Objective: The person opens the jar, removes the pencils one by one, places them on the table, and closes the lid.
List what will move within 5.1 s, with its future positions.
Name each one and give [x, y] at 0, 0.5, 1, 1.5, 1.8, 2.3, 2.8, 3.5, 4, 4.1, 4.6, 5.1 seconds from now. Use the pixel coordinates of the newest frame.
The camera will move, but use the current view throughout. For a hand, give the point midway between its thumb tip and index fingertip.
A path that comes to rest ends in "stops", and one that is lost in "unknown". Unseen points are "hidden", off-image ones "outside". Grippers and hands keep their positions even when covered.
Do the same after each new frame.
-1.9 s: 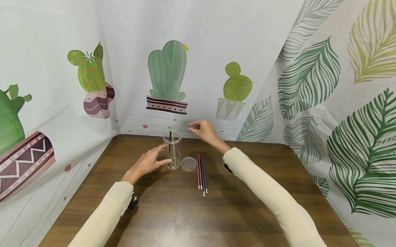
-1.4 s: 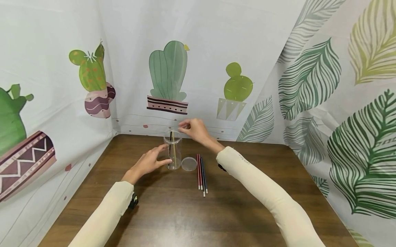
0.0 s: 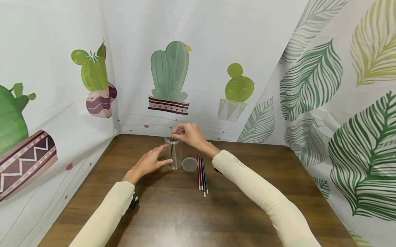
black pencil: [172, 150] [173, 149] [174, 143] [177, 131] [178, 125] [184, 118] [195, 120] [210, 144] [210, 160] [210, 162] [209, 169] [207, 174]
right hand: [173, 135] [173, 135] [175, 126] [176, 113] [179, 106] [187, 96] [197, 96] [211, 123] [209, 139] [209, 141] [210, 149] [208, 154]

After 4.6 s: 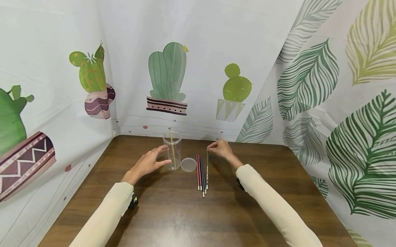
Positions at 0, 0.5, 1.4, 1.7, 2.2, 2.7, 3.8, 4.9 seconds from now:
black pencil: [207, 169] [206, 174] [205, 178] stops
right hand: [208, 149] [207, 154] [204, 159] [204, 159] [207, 156] [202, 148] [180, 131] [171, 133]

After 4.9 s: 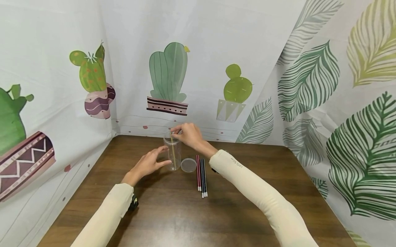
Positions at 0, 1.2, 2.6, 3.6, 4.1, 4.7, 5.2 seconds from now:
yellow pencil: [173, 150] [174, 146] [191, 120] [211, 155] [210, 166] [208, 174] [207, 177]
right hand: [171, 133] [172, 127] [193, 95] [212, 132] [211, 147] [207, 154] [206, 158]

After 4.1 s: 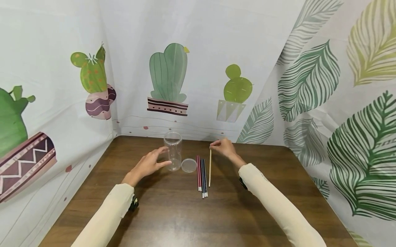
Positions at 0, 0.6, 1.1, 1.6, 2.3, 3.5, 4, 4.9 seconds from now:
yellow pencil: [210, 167] [208, 174] stops
round clear plastic lid: [189, 165] [189, 165] [189, 165] [189, 165] [189, 165] [193, 154] [194, 137] [176, 134]
right hand: [211, 147] [207, 155] [206, 158] [206, 159] [194, 159] [192, 155] [194, 137] [175, 135]

